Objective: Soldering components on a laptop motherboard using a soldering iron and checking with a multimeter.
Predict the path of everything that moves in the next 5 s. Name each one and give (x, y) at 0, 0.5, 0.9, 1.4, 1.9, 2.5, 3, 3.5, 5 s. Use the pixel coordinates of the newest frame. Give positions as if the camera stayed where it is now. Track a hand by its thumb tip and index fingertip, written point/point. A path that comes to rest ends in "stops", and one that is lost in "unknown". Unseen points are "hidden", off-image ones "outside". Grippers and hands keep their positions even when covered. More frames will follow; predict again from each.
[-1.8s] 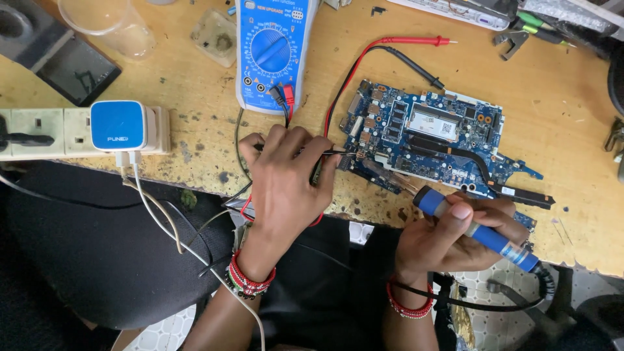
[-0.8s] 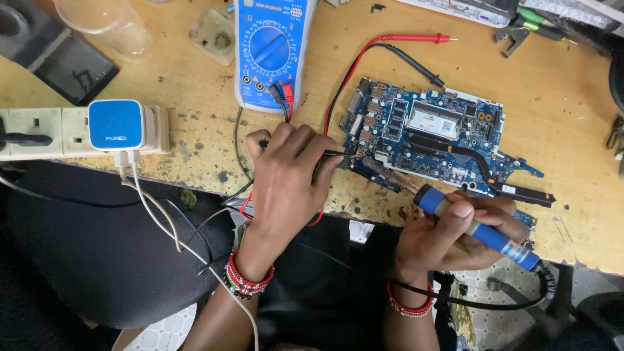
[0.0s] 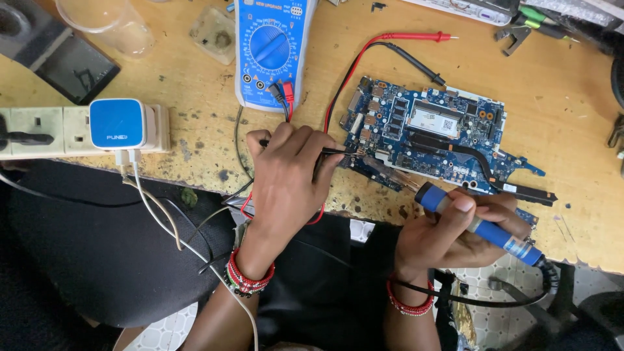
right hand: (471, 199)/(479, 217) (471, 197)/(479, 217) (476, 197)/(478, 217) (477, 194)/(476, 220) (485, 205)/(484, 214) (486, 210)/(482, 220) (483, 210)/(483, 216) (480, 212)/(482, 217) (480, 205)/(479, 213)

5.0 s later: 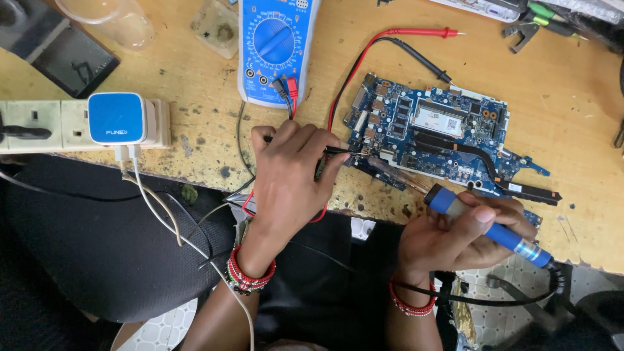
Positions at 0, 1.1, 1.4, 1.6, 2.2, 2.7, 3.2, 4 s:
blue soldering iron: (455, 207) (465, 211) (463, 212) (467, 220) (488, 217) (457, 220) (432, 219) (432, 181)
black tweezers: (330, 149) (335, 155) (334, 157) (337, 161) (324, 148) (333, 150) (323, 146) (330, 207)
left hand: (348, 151)/(335, 152) (359, 162)/(347, 157) (357, 164)/(344, 159) (355, 170)/(351, 162) (343, 154)/(331, 146) (333, 156)/(331, 147) (329, 155)/(325, 136) (318, 209)/(337, 194)
right hand: (490, 208)/(487, 216) (497, 203)/(494, 221) (497, 207)/(489, 221) (494, 218)/(492, 229) (503, 226)/(497, 228) (462, 247)/(469, 232) (442, 245)/(449, 232) (424, 213)/(415, 187)

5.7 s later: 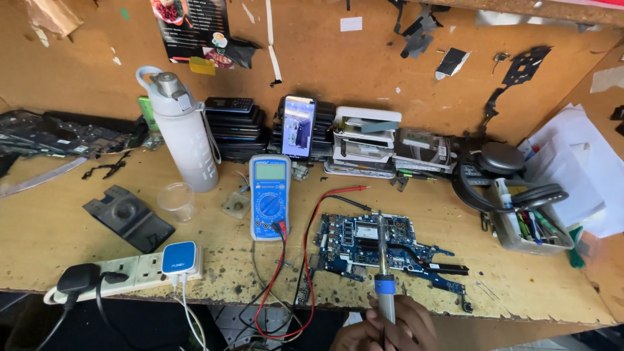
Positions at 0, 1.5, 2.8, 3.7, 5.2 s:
blue soldering iron: (385, 291) (365, 304) (361, 336) (341, 319) (341, 318)
black tweezers: hidden (445, 292) (453, 295) (400, 273) (399, 265)
left hand: (383, 338)/(395, 341) (360, 309)/(371, 326) (360, 339)/(374, 339) (341, 323)/(344, 343) (342, 320)/(344, 340)
right hand: (367, 331)/(367, 312) (442, 295)/(447, 280) (449, 294)/(454, 288) (398, 274)/(396, 268) (410, 271)/(396, 259)

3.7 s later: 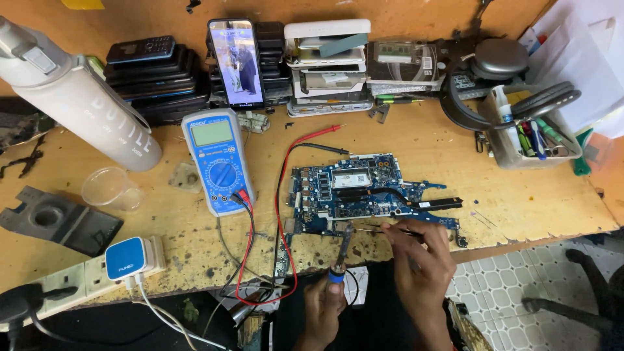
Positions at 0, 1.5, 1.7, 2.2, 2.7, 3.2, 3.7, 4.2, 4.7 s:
black tweezers: (390, 231) (389, 218) (376, 232) (386, 220) (390, 212) (385, 218) (368, 228) (396, 194) (365, 219)
left hand: (335, 284)/(342, 300) (336, 280)/(342, 296) (336, 281)/(342, 295) (336, 281)/(342, 298) (337, 284)/(341, 299) (335, 282)/(341, 300) (330, 283)/(339, 301) (325, 281)/(339, 303) (323, 279)/(340, 302)
right hand: (388, 232)/(385, 227) (402, 222)/(385, 212) (382, 230)/(368, 228) (390, 222)/(377, 214) (401, 218)/(385, 208) (393, 221)/(383, 214) (371, 229)/(365, 222) (400, 199)/(397, 187) (366, 222)/(358, 216)

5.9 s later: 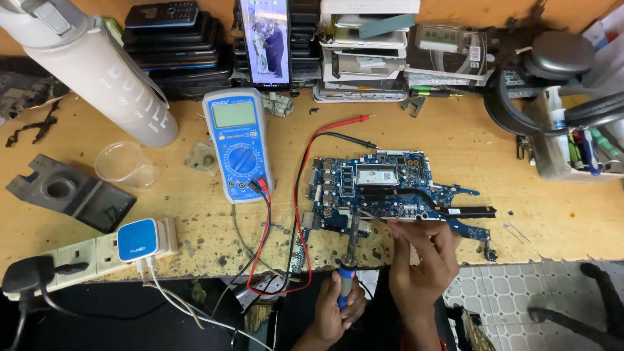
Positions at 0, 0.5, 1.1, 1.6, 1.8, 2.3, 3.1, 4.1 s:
black tweezers: (391, 222) (393, 223) (398, 216) (404, 213) (412, 214) (411, 215) (411, 228) (405, 228)
left hand: (337, 275)/(352, 304) (338, 277)/(359, 303) (338, 276)/(359, 301) (338, 277)/(361, 301) (352, 287)/(355, 301) (355, 286)/(362, 285) (343, 279)/(348, 298) (341, 279)/(353, 301)
right hand: (395, 226)/(393, 221) (395, 225)/(391, 221) (403, 219)/(396, 215) (409, 217)/(409, 209) (415, 219)/(415, 212) (414, 220)/(414, 214) (417, 231)/(414, 230) (410, 230)/(407, 230)

